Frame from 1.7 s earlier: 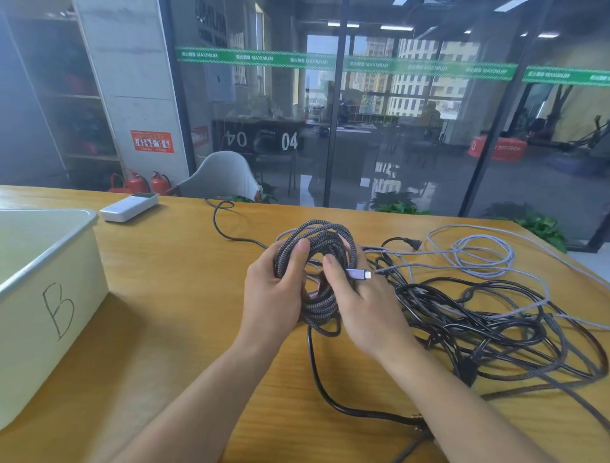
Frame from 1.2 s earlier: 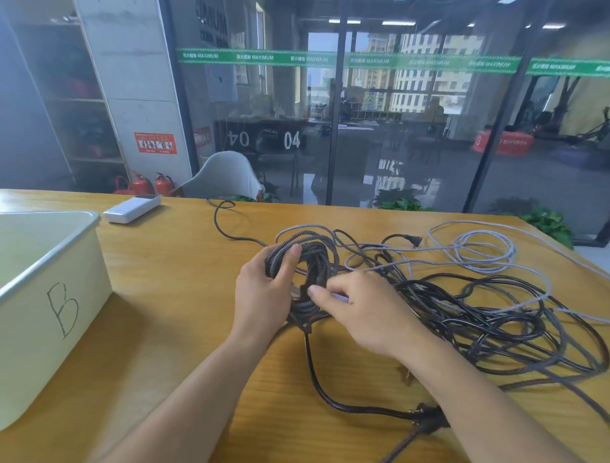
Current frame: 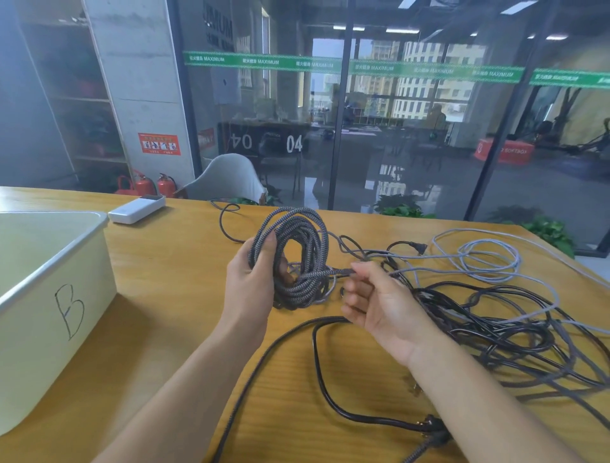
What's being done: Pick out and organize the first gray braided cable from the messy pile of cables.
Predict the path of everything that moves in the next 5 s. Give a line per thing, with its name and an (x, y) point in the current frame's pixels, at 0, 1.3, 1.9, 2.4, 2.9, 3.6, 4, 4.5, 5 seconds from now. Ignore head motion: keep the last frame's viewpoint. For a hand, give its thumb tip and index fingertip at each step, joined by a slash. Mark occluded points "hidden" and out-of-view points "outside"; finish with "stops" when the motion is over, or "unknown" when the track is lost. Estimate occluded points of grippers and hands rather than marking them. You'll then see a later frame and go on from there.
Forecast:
dark gray braided cable: (294, 258) (316, 280) (318, 284) (344, 275) (336, 278) (350, 273) (340, 277) stops
left hand: (270, 233)/(283, 251) (309, 252)/(314, 280) (314, 253)/(310, 284) (302, 250)/(337, 259) (318, 283)/(327, 283) (305, 250)/(336, 280) (336, 280)/(337, 271) (332, 273)/(340, 273) (325, 273)/(338, 273)
right hand: (347, 267)/(356, 280) (343, 285)/(326, 276) (339, 284)/(313, 283) (351, 251)/(355, 290) (348, 252)/(342, 288) (363, 249)/(365, 291) (350, 254)/(352, 292) (346, 262)/(343, 291) (353, 254)/(340, 264)

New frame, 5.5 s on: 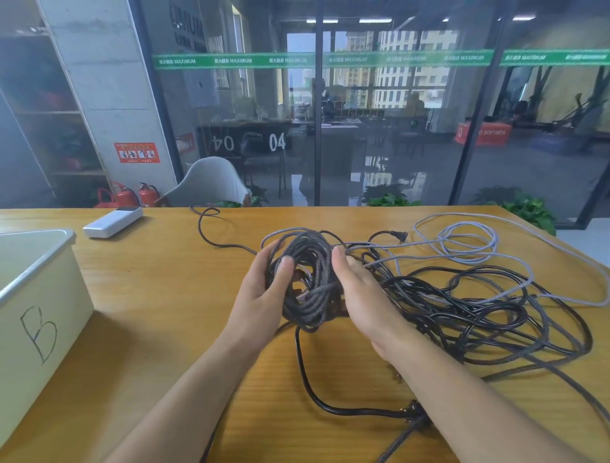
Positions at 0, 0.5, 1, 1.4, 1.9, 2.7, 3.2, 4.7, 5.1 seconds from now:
dark gray braided cable: (308, 279) (290, 273) (288, 279) (293, 276) (293, 276) (296, 280) (299, 289) (208, 305) (200, 311)
left hand: (289, 259)/(291, 241) (269, 245)/(277, 238) (258, 243)/(266, 227) (276, 248)/(286, 239) (268, 246)/(284, 243) (274, 246)/(285, 250) (279, 253)/(290, 257) (178, 265)/(188, 260) (172, 291)/(170, 258)
right hand: (337, 246)/(318, 257) (325, 262)/(322, 265) (310, 277)/(312, 265) (321, 273)/(314, 254) (327, 269)/(313, 255) (311, 276)/(303, 242) (309, 281)/(306, 266) (204, 315)/(232, 262) (178, 296)/(196, 258)

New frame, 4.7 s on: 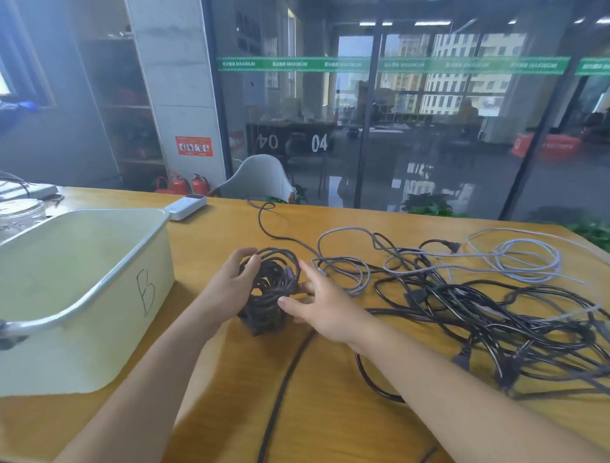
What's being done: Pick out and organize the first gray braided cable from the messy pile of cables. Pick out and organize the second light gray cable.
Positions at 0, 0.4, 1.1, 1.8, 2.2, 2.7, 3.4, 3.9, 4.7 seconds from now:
dark gray braided cable: (269, 289) (261, 293) (264, 317) (258, 305) (249, 289) (234, 292) stops
light gray USB cable: (496, 260) (496, 260) (496, 260) (496, 260) (496, 260) (496, 260) (496, 260) (393, 262) (411, 267)
left hand: (255, 250)/(261, 246) (249, 271)/(246, 243) (255, 294)/(255, 273) (249, 290)/(247, 264) (250, 289)/(242, 261) (307, 278)/(296, 243) (378, 292)/(369, 266) (345, 280)/(354, 279) (365, 270)/(361, 266)
right hand: (276, 295)/(298, 253) (255, 276)/(268, 245) (264, 308)/(274, 283) (246, 304)/(270, 264) (287, 315)/(302, 269) (340, 303)/(346, 262) (403, 305)/(398, 270) (405, 289)/(392, 271) (419, 270)/(409, 276)

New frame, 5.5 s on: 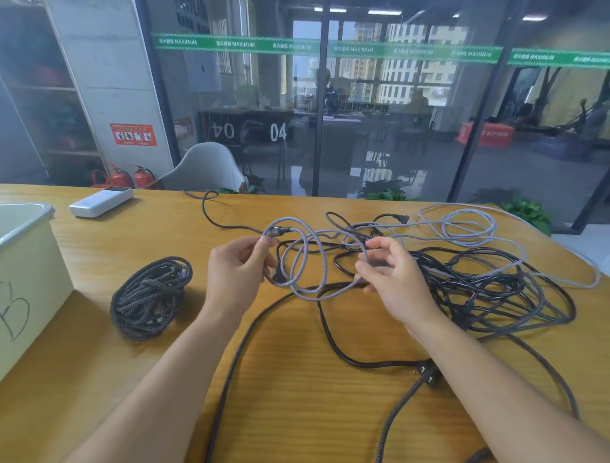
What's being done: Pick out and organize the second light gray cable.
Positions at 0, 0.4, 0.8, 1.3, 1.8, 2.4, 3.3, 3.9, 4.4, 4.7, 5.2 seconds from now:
light gray USB cable: (310, 258) (317, 269) (313, 270) (320, 267) (327, 249) (333, 257) (342, 266) (302, 261) (316, 260) (312, 258) (338, 257)
left hand: (265, 237)/(278, 243) (290, 242)/(297, 245) (298, 243)/(306, 252) (301, 249)/(308, 257) (308, 223)/(351, 239) (289, 217)/(342, 245) (318, 245)/(352, 278) (277, 220)/(318, 230) (299, 220)/(290, 258) (283, 219)/(256, 255) (329, 257)/(321, 294)
right hand: (359, 262)/(364, 248) (338, 260)/(333, 253) (334, 266)/(327, 265) (339, 250)/(326, 267) (327, 261)/(315, 255) (307, 297)/(321, 313) (364, 240)/(350, 264) (306, 283)/(305, 317) (300, 308)/(324, 328) (336, 284)/(347, 274) (353, 240)/(367, 263)

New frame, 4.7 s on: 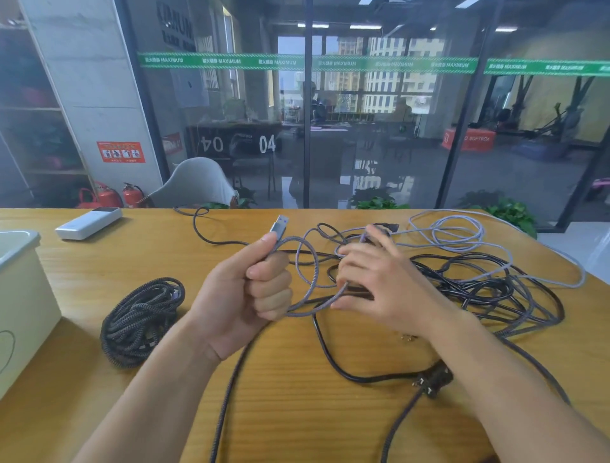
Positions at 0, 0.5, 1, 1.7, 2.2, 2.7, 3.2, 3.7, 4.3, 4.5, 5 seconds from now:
light gray USB cable: (305, 272) (332, 269) (303, 273) (283, 281) (306, 294) (320, 286) (297, 275) (275, 287) (282, 283) (305, 289) (324, 282)
left hand: (274, 238)/(248, 277) (322, 273)/(316, 311) (304, 255)/(325, 298) (284, 242)/(301, 268) (300, 275)/(275, 307) (321, 291)/(301, 324) (295, 266)/(294, 301) (276, 251)/(284, 283) (287, 248)/(277, 281) (296, 261)/(277, 295) (324, 288)/(302, 321)
right hand: (330, 299)/(340, 288) (345, 254)/(360, 277) (315, 283)/(304, 280) (291, 330)/(308, 363) (361, 261)/(380, 265) (389, 233)/(378, 253) (338, 263)/(318, 274) (295, 320)/(287, 336) (293, 340)/(301, 352) (320, 317)/(337, 319) (360, 255)/(395, 262)

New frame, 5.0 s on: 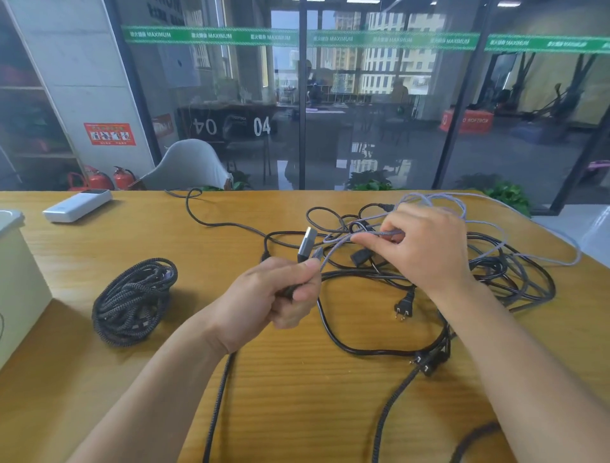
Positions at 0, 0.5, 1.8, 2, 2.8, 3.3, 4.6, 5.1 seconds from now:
light gray USB cable: (317, 260) (300, 258) (287, 253) (287, 255) (288, 267) (263, 257) (301, 251) (265, 254)
left hand: (316, 265)/(294, 297) (311, 263)/(289, 299) (279, 228)/(290, 282) (277, 228)/(290, 282) (287, 253)/(283, 280) (260, 227)/(263, 247) (303, 243)/(298, 282) (259, 225)/(270, 258)
right hand: (353, 232)/(389, 240) (334, 246)/(318, 252) (340, 224)/(326, 241) (334, 228)/(321, 247) (299, 260)/(296, 237) (312, 278)/(316, 312) (339, 240)/(336, 257) (312, 275)/(332, 298)

